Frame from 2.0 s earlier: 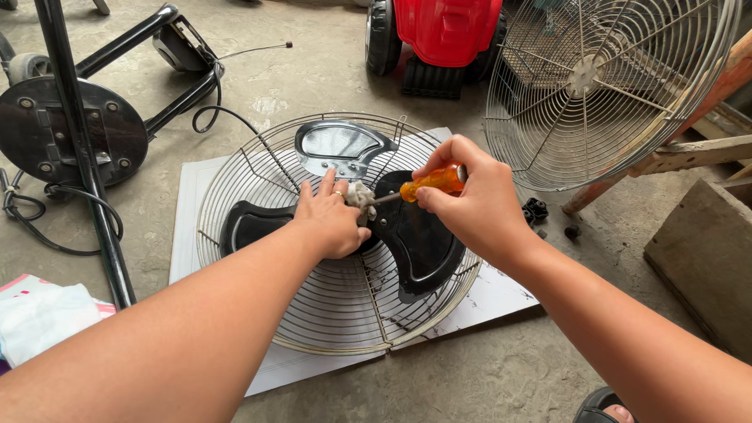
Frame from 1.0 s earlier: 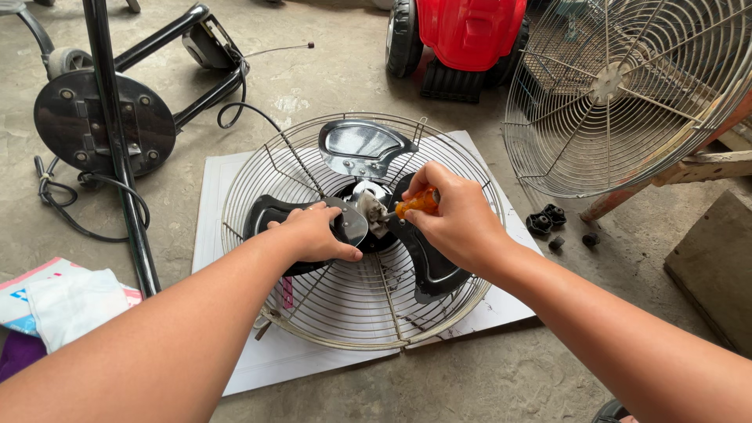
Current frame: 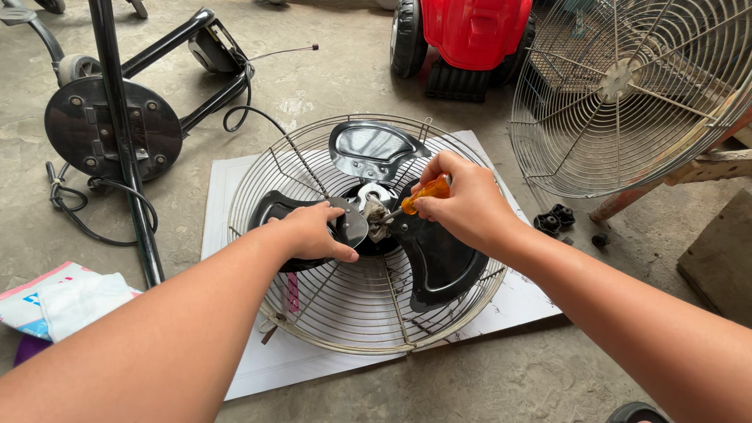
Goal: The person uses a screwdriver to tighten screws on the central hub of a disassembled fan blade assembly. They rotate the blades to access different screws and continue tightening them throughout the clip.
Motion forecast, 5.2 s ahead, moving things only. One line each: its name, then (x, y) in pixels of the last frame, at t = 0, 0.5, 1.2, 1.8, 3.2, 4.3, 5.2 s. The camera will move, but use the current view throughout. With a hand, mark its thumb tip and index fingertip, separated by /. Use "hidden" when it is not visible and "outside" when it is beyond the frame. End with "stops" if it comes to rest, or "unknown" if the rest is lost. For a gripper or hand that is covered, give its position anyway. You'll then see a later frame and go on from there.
orange-handled screwdriver: (415, 203) (423, 201) (413, 199) (399, 200) (422, 207) (441, 235) (426, 251)
small dirty grey rag: (376, 216) (377, 216) (375, 214) (374, 215) (399, 209) (409, 236) (390, 247)
left hand: (352, 264)/(338, 211) (351, 263)/(340, 211) (356, 262)/(342, 212) (358, 263)/(341, 211) (394, 271)/(357, 224) (378, 272)/(350, 218) (351, 270)/(342, 215)
right hand: (418, 201)/(423, 188) (426, 193)/(434, 183) (416, 191)/(423, 181) (405, 199)/(409, 186) (421, 215)/(429, 198) (445, 242)/(448, 227) (429, 260)/(434, 242)

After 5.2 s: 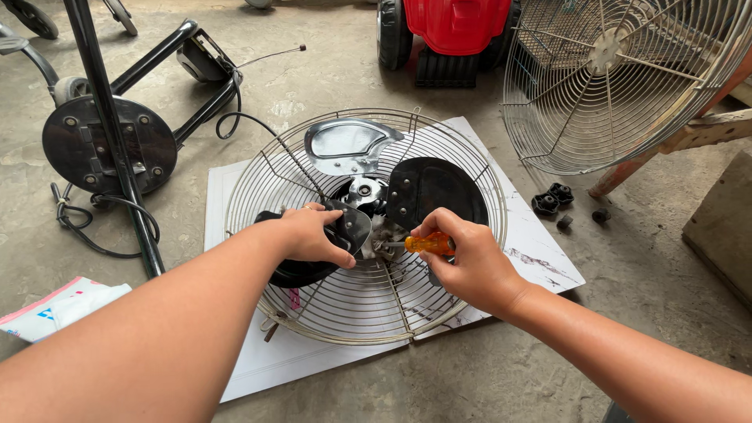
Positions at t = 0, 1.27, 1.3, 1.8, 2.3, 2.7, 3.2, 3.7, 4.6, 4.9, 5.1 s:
orange-handled screwdriver: (417, 244) (354, 241) (355, 240) (372, 266) (364, 269) (337, 249) (370, 268) (359, 256) (375, 299) (396, 280) (413, 271)
small dirty grey rag: (381, 243) (343, 260) (344, 261) (348, 269) (341, 269) (324, 259) (347, 271) (339, 266) (349, 291) (363, 279) (377, 278)
left hand: (348, 269)/(337, 215) (309, 254)/(337, 204) (308, 254)/(337, 204) (306, 247)/(331, 203) (308, 249)/(332, 204) (308, 252)/(329, 205) (310, 253)/(330, 205) (311, 255)/(329, 207) (318, 260)/(330, 209) (347, 272)/(330, 233) (383, 278)/(346, 248)
right hand: (421, 253)/(424, 236) (347, 252)/(354, 231) (347, 251)/(355, 229) (369, 283)/(370, 260) (366, 291)/(365, 270) (335, 266)/(336, 245) (372, 288)/(372, 267) (357, 272)/(356, 253) (378, 321)/(374, 296) (399, 298)/(394, 281) (416, 285)/(410, 268)

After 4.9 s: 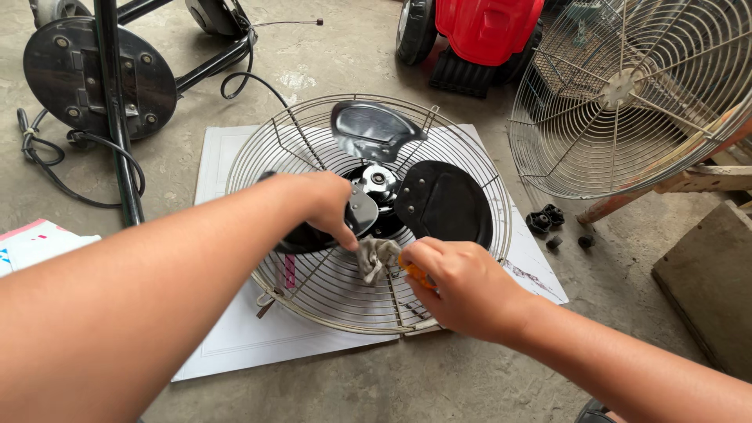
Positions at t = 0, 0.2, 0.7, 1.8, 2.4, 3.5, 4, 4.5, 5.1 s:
orange-handled screwdriver: (409, 263) (428, 256) (416, 262) (455, 223) (453, 231) (451, 226) (439, 249) (447, 244) (452, 242)
small dirty grey rag: (376, 257) (391, 259) (385, 269) (411, 241) (402, 243) (408, 244) (406, 243) (409, 236) (406, 237)
left hand: (348, 250)/(332, 210) (385, 262)/(349, 228) (385, 259)/(344, 230) (383, 257)/(338, 233) (384, 254)/(337, 232) (393, 254)/(344, 237) (393, 256)/(344, 238) (392, 253)/(343, 237) (389, 253)/(340, 229)
right hand: (409, 281)/(408, 263) (428, 271)/(427, 252) (413, 275)/(417, 256) (456, 228)/(462, 213) (458, 232)/(461, 220) (462, 214)/(461, 217) (442, 256)/(437, 248) (455, 257)/(450, 241) (458, 251)/(453, 238)

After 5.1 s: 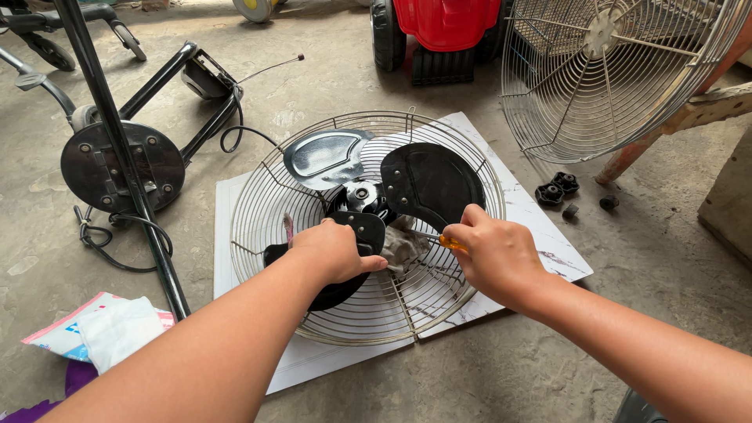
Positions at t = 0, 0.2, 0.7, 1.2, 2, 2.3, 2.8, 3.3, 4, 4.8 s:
orange-handled screwdriver: (448, 242) (439, 247) (440, 247) (440, 247) (439, 249) (436, 250) (425, 255) (442, 247) (420, 266) (425, 261)
small dirty grey rag: (401, 247) (398, 248) (397, 249) (399, 250) (399, 251) (397, 249) (397, 251) (399, 251) (386, 266) (385, 264)
right hand: (456, 250)/(449, 238) (449, 257)/(440, 246) (454, 256)/(440, 242) (454, 256)/(444, 246) (457, 257)/(444, 252) (453, 258)/(441, 254) (444, 265)/(436, 263) (458, 257)/(442, 244) (433, 272)/(423, 271) (443, 268)/(428, 260)

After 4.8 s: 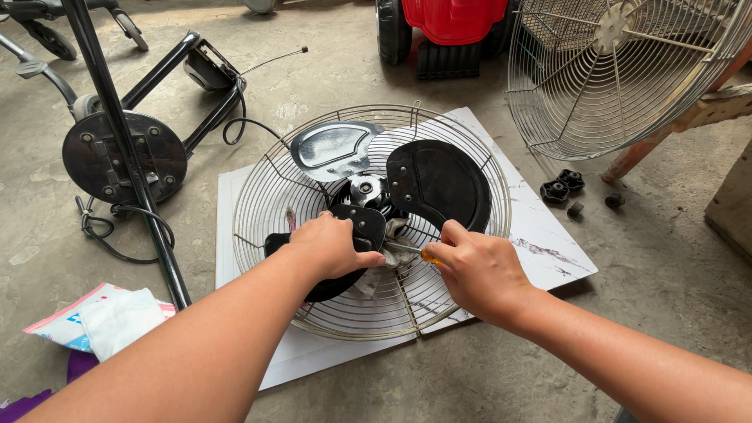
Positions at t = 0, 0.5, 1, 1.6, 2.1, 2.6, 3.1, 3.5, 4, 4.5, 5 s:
orange-handled screwdriver: (428, 255) (444, 244) (434, 255) (430, 253) (436, 250) (414, 259) (440, 248) (448, 251) (443, 244) (438, 250) (436, 253)
left hand: (384, 265)/(343, 242) (385, 264)/(345, 240) (384, 264)/(346, 238) (375, 265)/(342, 231) (372, 267)/(341, 222) (372, 268)/(341, 221) (365, 267)/(339, 221) stops
right hand: (445, 262)/(430, 254) (463, 252)/(447, 243) (448, 263)/(435, 259) (448, 261)/(434, 252) (450, 259)/(438, 252) (427, 267)/(417, 260) (455, 257)/(443, 250) (462, 258)/(453, 257) (457, 249)/(449, 246) (452, 259)/(442, 254) (449, 260)/(439, 255)

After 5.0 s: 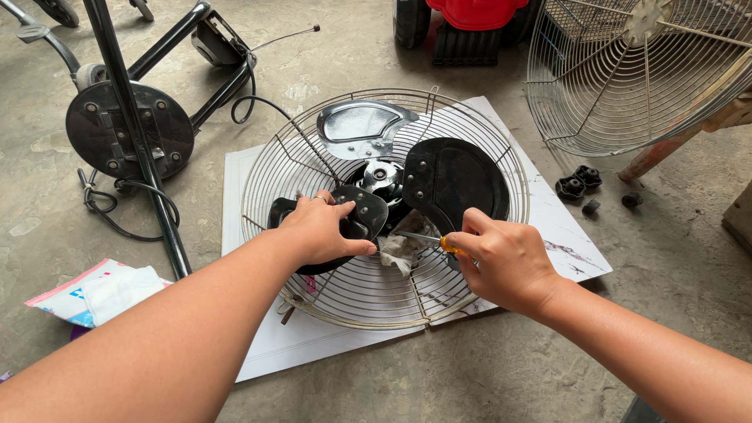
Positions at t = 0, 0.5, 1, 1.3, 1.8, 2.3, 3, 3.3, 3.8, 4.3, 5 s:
orange-handled screwdriver: (448, 243) (443, 243) (427, 245) (426, 243) (410, 242) (422, 245) (481, 216) (487, 219) (470, 225) stops
small dirty grey rag: (399, 248) (397, 250) (388, 254) (383, 253) (376, 251) (392, 247) (436, 219) (437, 218) (434, 218) (439, 217) (448, 212)
left hand: (374, 255)/(349, 206) (374, 255)/(349, 206) (374, 255)/(349, 206) (372, 255)/(348, 206) (368, 255)/(346, 205) (378, 255)/(350, 208) (426, 257)/(369, 216) (432, 260)/(371, 216) (432, 259)/(371, 213) (432, 259)/(372, 212) (444, 256)/(379, 218)
right hand: (461, 251)/(450, 246) (455, 253)/(445, 246) (438, 254)/(428, 247) (439, 251)/(429, 245) (420, 250)/(411, 244) (438, 252)/(426, 245) (490, 226)/(482, 217) (498, 227)/(494, 217) (477, 232)/(474, 220) (480, 239)/(469, 231) (479, 234)/(470, 225)

